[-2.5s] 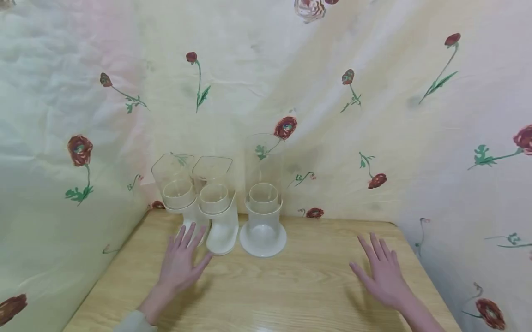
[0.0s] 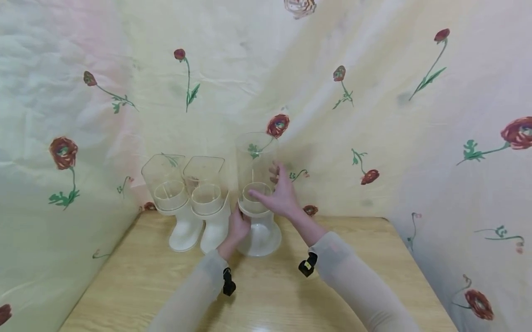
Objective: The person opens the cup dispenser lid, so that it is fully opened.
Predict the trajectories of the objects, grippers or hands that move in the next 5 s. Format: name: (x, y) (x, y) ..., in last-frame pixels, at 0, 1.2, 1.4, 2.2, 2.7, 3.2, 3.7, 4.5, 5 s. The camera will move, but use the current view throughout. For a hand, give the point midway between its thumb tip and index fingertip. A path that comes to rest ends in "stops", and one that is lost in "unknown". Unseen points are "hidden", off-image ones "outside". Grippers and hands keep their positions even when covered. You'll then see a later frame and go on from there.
white round-base cup dispenser: (258, 224) (268, 253) (271, 267) (274, 292) (276, 287) (277, 281) stops
clear cylindrical dispenser lid: (257, 170) (275, 188) (279, 199) (285, 224) (283, 223) (285, 219) stops
left hand: (256, 207) (263, 228) (267, 238) (272, 260) (270, 263) (272, 255) (275, 258) (281, 260) (280, 263)
right hand: (270, 176) (288, 198) (291, 212) (296, 243) (297, 241) (300, 231) (299, 228) (304, 225) (301, 231)

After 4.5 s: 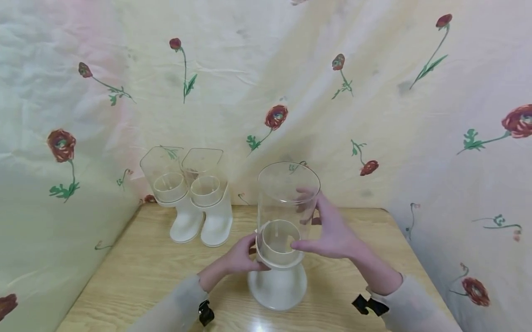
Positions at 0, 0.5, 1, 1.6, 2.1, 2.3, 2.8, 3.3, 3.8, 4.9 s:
right hand: (302, 217) (300, 222) (303, 213) (303, 213) (303, 212) (302, 211) (291, 187) (294, 186) (286, 185) (288, 183)

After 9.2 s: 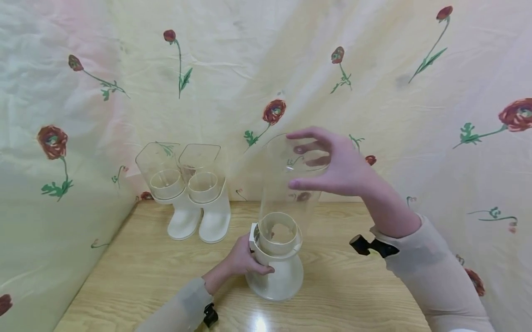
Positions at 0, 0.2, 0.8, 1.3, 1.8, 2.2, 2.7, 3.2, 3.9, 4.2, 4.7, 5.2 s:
clear cylindrical dispenser lid: (291, 185) (302, 174) (333, 169) (353, 176) (359, 188) (359, 194) (360, 198) stops
right hand: (297, 159) (312, 146) (344, 143) (362, 151) (369, 161) (371, 167) (372, 172) (374, 175) (370, 181) stops

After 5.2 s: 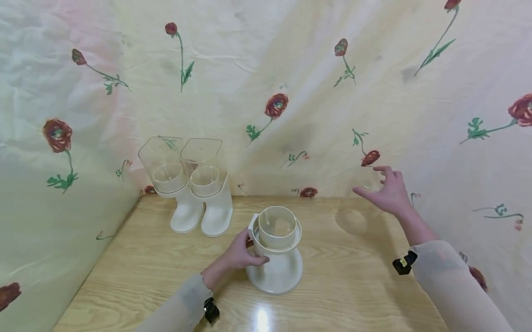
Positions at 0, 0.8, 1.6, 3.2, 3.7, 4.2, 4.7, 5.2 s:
white round-base cup dispenser: (275, 251) (273, 248) (273, 248) (262, 213) (261, 206) (260, 201) stops
left hand: (276, 244) (270, 232) (270, 230) (259, 202) unknown

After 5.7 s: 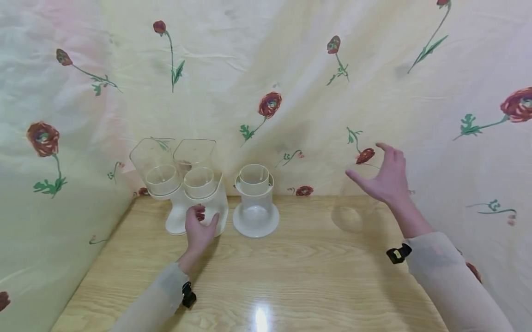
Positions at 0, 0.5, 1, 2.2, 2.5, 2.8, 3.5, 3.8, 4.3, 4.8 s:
white boot-shaped cup dispenser with clear lid: (202, 188) (202, 188) (202, 189) (201, 193) (202, 199) (203, 206) (238, 235) (258, 244) (271, 251) (271, 253)
left hand: (220, 210) (214, 203) (211, 199) (212, 195) (208, 197) (208, 207) (235, 232) (252, 239) (262, 244) (264, 246)
right hand: (370, 157) (310, 142) (256, 144) (204, 160) (204, 164) (206, 169) (249, 195) (274, 202) (289, 215) (288, 218)

